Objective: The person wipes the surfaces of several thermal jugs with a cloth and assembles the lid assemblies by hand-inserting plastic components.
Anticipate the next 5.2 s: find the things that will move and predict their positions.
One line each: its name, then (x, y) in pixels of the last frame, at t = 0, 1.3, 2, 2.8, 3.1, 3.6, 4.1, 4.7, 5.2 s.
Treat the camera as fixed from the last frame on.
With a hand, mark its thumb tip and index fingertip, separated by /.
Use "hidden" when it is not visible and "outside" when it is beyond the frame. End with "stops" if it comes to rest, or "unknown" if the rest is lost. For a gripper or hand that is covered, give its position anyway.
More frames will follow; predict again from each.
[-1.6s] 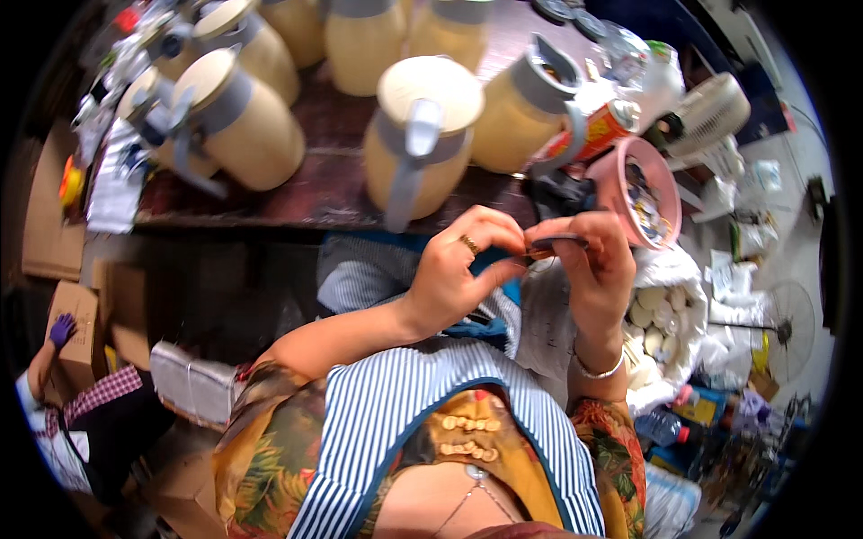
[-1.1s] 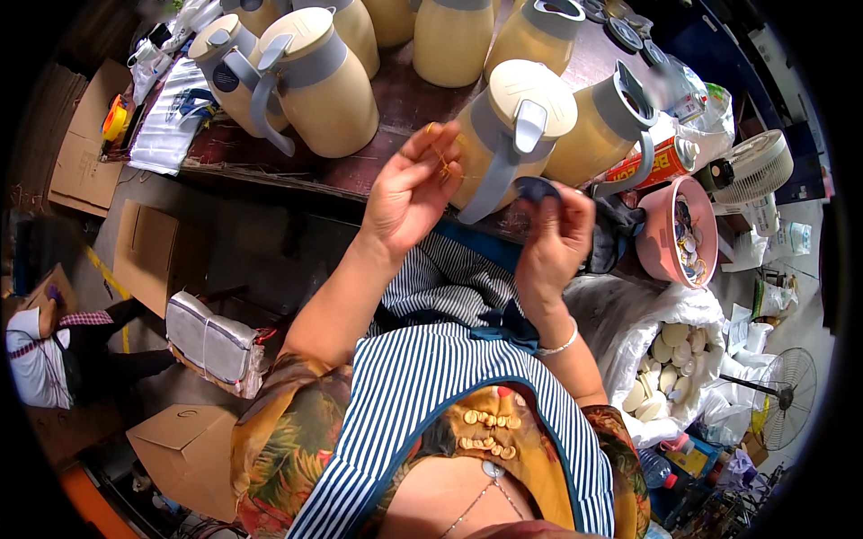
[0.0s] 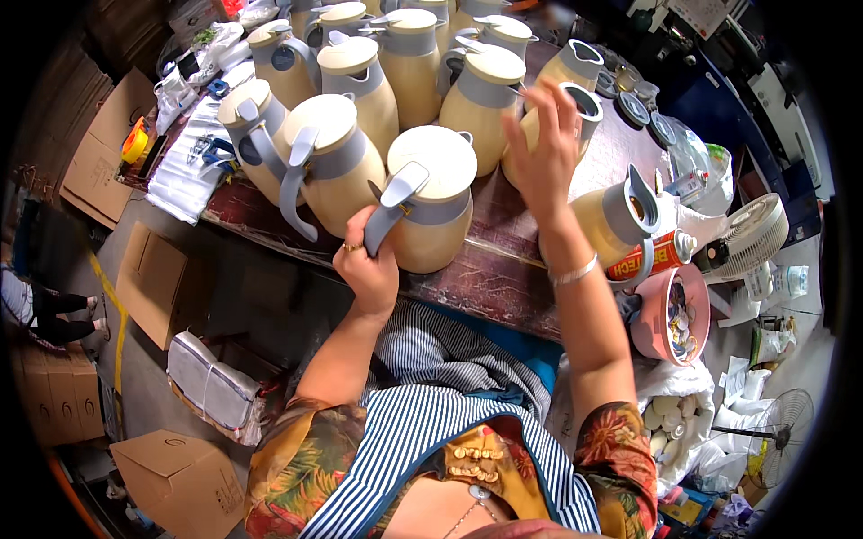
cream thermal jug with grey handle: (427, 199) (404, 179) stops
cream thermal jug with grey handle: (566, 124) (517, 233) (557, 249) (561, 264) (566, 266) (568, 273) (565, 273) (565, 265) (558, 256)
dark grey and blue cloth: (626, 313) (626, 313) (626, 313) (626, 313) (618, 317) (601, 318) (596, 315) (604, 326) (539, 318)
left hand: (382, 220)/(373, 207) (480, 179)/(473, 152) (547, 284)/(551, 280) (544, 297)/(547, 296) (546, 309)/(545, 307) (548, 316)/(546, 314) (546, 319)/(546, 316) (554, 282)/(557, 286) (540, 245)/(550, 251)
right hand: (492, 124)/(518, 89) (584, 219)/(568, 204) (652, 339)/(659, 327) (620, 304)/(621, 301) (586, 319)/(590, 313) (619, 319)/(627, 320) (618, 334)/(626, 333) (629, 328)/(630, 317) (555, 305)/(546, 302)

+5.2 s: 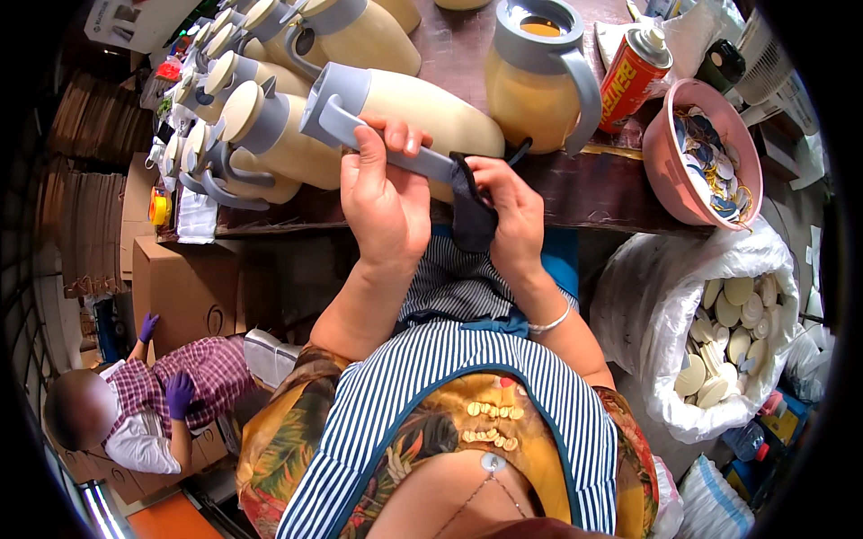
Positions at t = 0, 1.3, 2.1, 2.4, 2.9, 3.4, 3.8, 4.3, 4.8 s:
dark grey and blue cloth: (472, 202) (466, 201) (591, 173) (610, 170) stops
round tag with gold string: hidden hidden hidden hidden (727, 162) (516, 242) (516, 251) (513, 261) (503, 204)
left hand: (349, 127)/(384, 124) (381, 163)/(410, 160) (407, 175)/(415, 172) (418, 183)/(427, 184) (415, 218)/(425, 196) (462, 269)/(485, 256) (458, 271)/(467, 254) (436, 252)/(465, 272) (399, 210)/(406, 222)
right hand: (474, 180)/(467, 180) (475, 175)/(462, 170) (618, 164)/(622, 152) (654, 168)/(670, 168) (741, 152)/(736, 155) (532, 219)/(531, 204) (524, 236)/(528, 226) (513, 257)/(522, 245) (527, 200)/(523, 201)

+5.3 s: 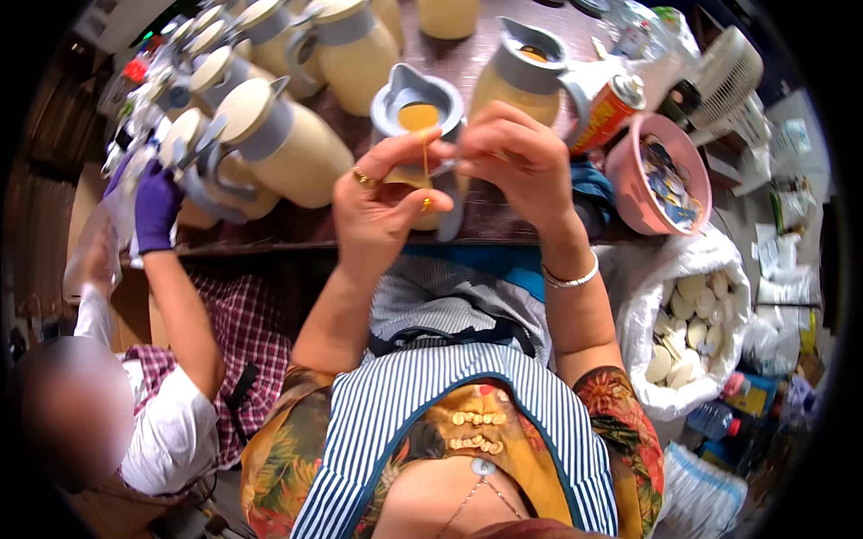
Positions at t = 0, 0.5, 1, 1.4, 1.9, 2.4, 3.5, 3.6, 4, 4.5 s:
cream thermal jug with grey handle: (418, 141) (439, 155) (442, 166) (452, 200) (433, 202) (438, 234) (411, 197) (422, 193) (317, 139) (329, 121)
cream thermal jug with grey handle: (519, 78) (519, 78) (519, 78) (519, 78) (519, 78) (519, 78) (519, 78) (519, 78) (496, 104) (482, 124)
round tag with gold string: (456, 137) (506, 113) (394, 115) (394, 192) (439, 209) (429, 203) (357, 182) (351, 171) hidden hidden
cream jug lid with grey lever: hidden hidden hidden (613, 222) (536, 224) (528, 256) (450, 173) (438, 170) (275, 104) (297, 80)
left hand: (439, 187)/(427, 131) (392, 165)/(354, 135) (400, 183)/(379, 158) (441, 231)/(418, 208) (464, 257)/(444, 244) (463, 265)/(442, 238) (428, 243)/(391, 235) (402, 220)/(373, 218) (271, 156)/(261, 167) (473, 218)/(459, 170)
right hand: (456, 162)/(465, 135) (381, 161)/(411, 131) (657, 329)/(664, 312) (617, 251)/(659, 225) (512, 275)/(501, 201) (504, 275)/(497, 217) (432, 211)/(402, 146) (432, 194)/(411, 117) (522, 142)/(530, 133) (662, 178)/(668, 175)

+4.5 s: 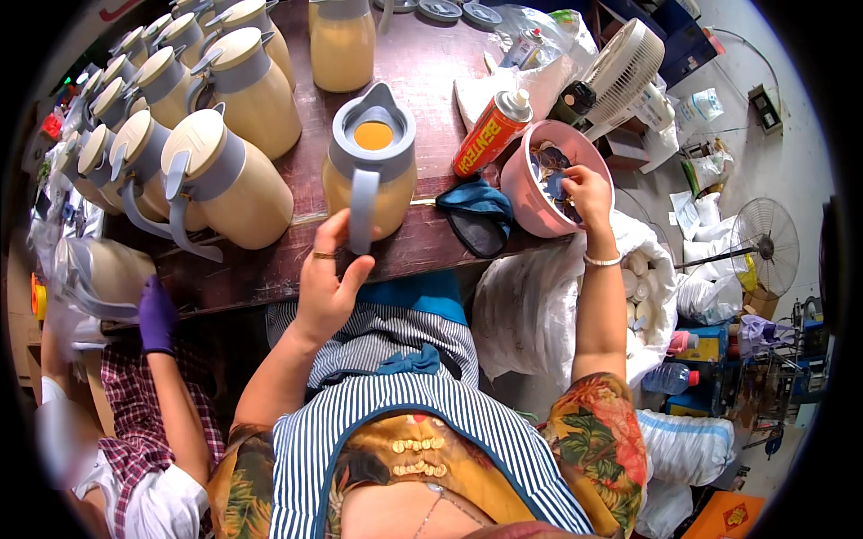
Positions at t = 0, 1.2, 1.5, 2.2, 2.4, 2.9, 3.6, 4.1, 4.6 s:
cream thermal jug with grey handle: (369, 168) (367, 183) (367, 183) (359, 218) (367, 215) (416, 244) (343, 358) (317, 286) (289, 314)
round tag with gold string: (557, 185) (439, 195) (419, 214) hidden hidden hidden hidden (375, 246) (357, 280)
cream jug lid with grey lever: hidden hidden hidden hidden hidden (624, 266) (433, 324) (449, 248) (437, 263)
left hand: (372, 263)/(352, 216) (325, 213)/(332, 197) (368, 230)/(382, 215) (297, 242)/(280, 215) (306, 237)/(293, 209) (368, 271)/(356, 234) (396, 335)/(387, 296) (406, 285)/(407, 255) (404, 321)/(375, 297)
right hand: (564, 181)/(570, 177) (438, 210)/(442, 201) (379, 226)/(386, 202) (599, 263)/(606, 263) (586, 292)/(597, 280) (633, 288)/(641, 272) (444, 350)/(414, 279) (442, 268)/(433, 188) (414, 280)/(385, 212)

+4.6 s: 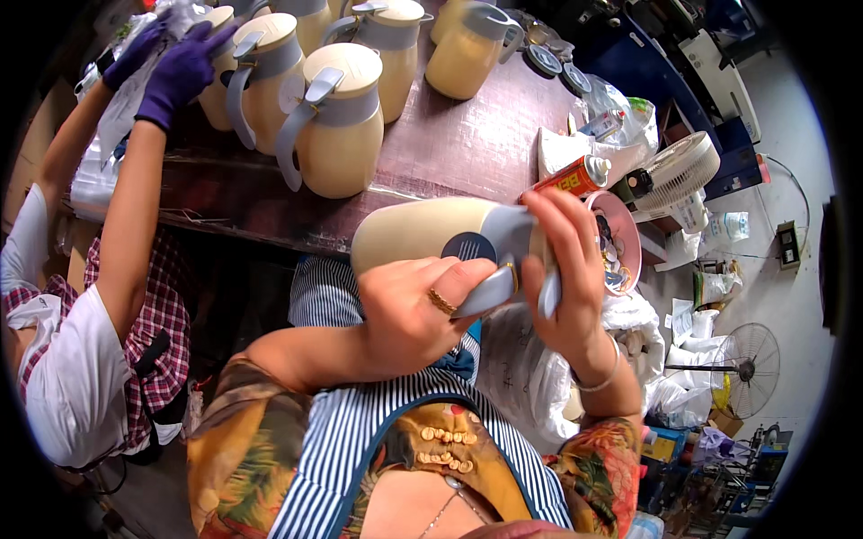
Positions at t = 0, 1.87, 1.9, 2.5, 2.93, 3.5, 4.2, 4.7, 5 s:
cream thermal jug with grey handle: (445, 245) (285, 168) stops
cream thermal jug with grey handle: (468, 51) (427, 195) (426, 195) (417, 188) (413, 186) (419, 192) (418, 195) (433, 191) (432, 190)
dark grey and blue cloth: hidden (527, 257) (524, 254) (540, 252) (539, 250) (547, 237) (560, 227) (570, 226) (534, 230)
cream jug lid with grey lever: (543, 259) (258, 124) stops
left hand: (488, 301)/(484, 268) (470, 210)/(460, 183) (473, 209)/(463, 181) (463, 200)/(455, 181) (463, 193)/(454, 175) (474, 196)/(478, 168) (476, 198)/(484, 173) (492, 191)/(486, 157) (413, 155)/(408, 137)
right hand: (515, 268)/(526, 205) (510, 230)/(521, 229) (506, 231)/(517, 227) (558, 250)/(557, 243) (547, 261)/(551, 254) (538, 218)/(542, 211) (475, 229)/(483, 220) (490, 218)/(492, 209) (524, 232)/(523, 224)

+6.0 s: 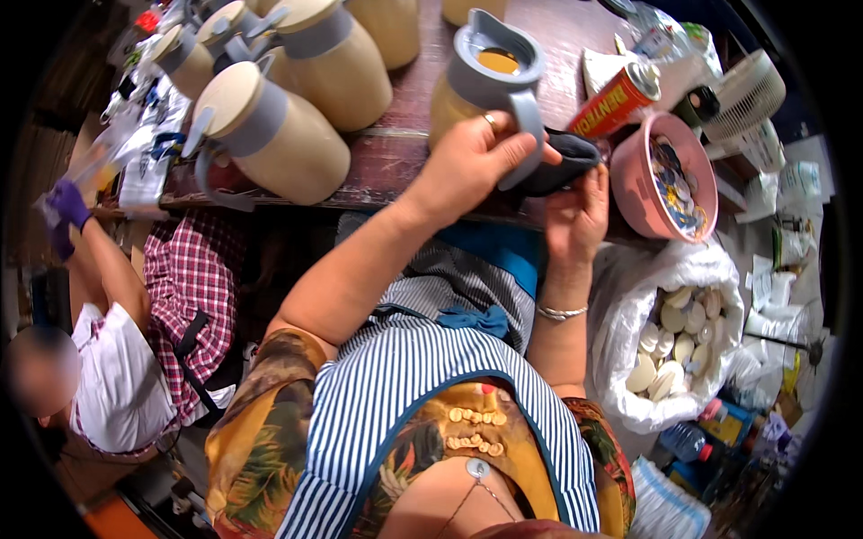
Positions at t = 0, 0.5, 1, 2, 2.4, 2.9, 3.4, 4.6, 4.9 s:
cream thermal jug with grey handle: (483, 97) (484, 82) (476, 81) (474, 90) (474, 63) (487, 84) stops
cream thermal jug with grey handle: (469, 9) (469, 9) (469, 9) (469, 9) (469, 9) (469, 9) (499, 42) (531, 45) (531, 45)
cream thermal jug with grey handle: hidden (568, 23) (568, 23) (568, 23) (568, 23) (568, 23) (568, 23) (544, 7) (553, 28)
dark grey and blue cloth: (560, 162) (534, 146) (515, 158) (503, 174) (481, 187) (560, 166) (515, 165) (534, 165) (531, 161)
left hand: (527, 121)/(545, 134) (459, 32)/(489, 43) (432, 35)/(465, 41) (380, 56)/(414, 53) (412, 75)/(444, 82) (564, 3)/outside (478, 20)/(492, 11) outside (514, 8)/(532, 3)
right hand: (595, 172)/(592, 159) (498, 161)/(501, 148) (551, 161)/(531, 147) (527, 154)/(517, 140) (518, 145)/(501, 139) (580, 152)/(567, 139) (539, 145)/(531, 131) (549, 155)/(545, 145) (548, 148)/(541, 142)

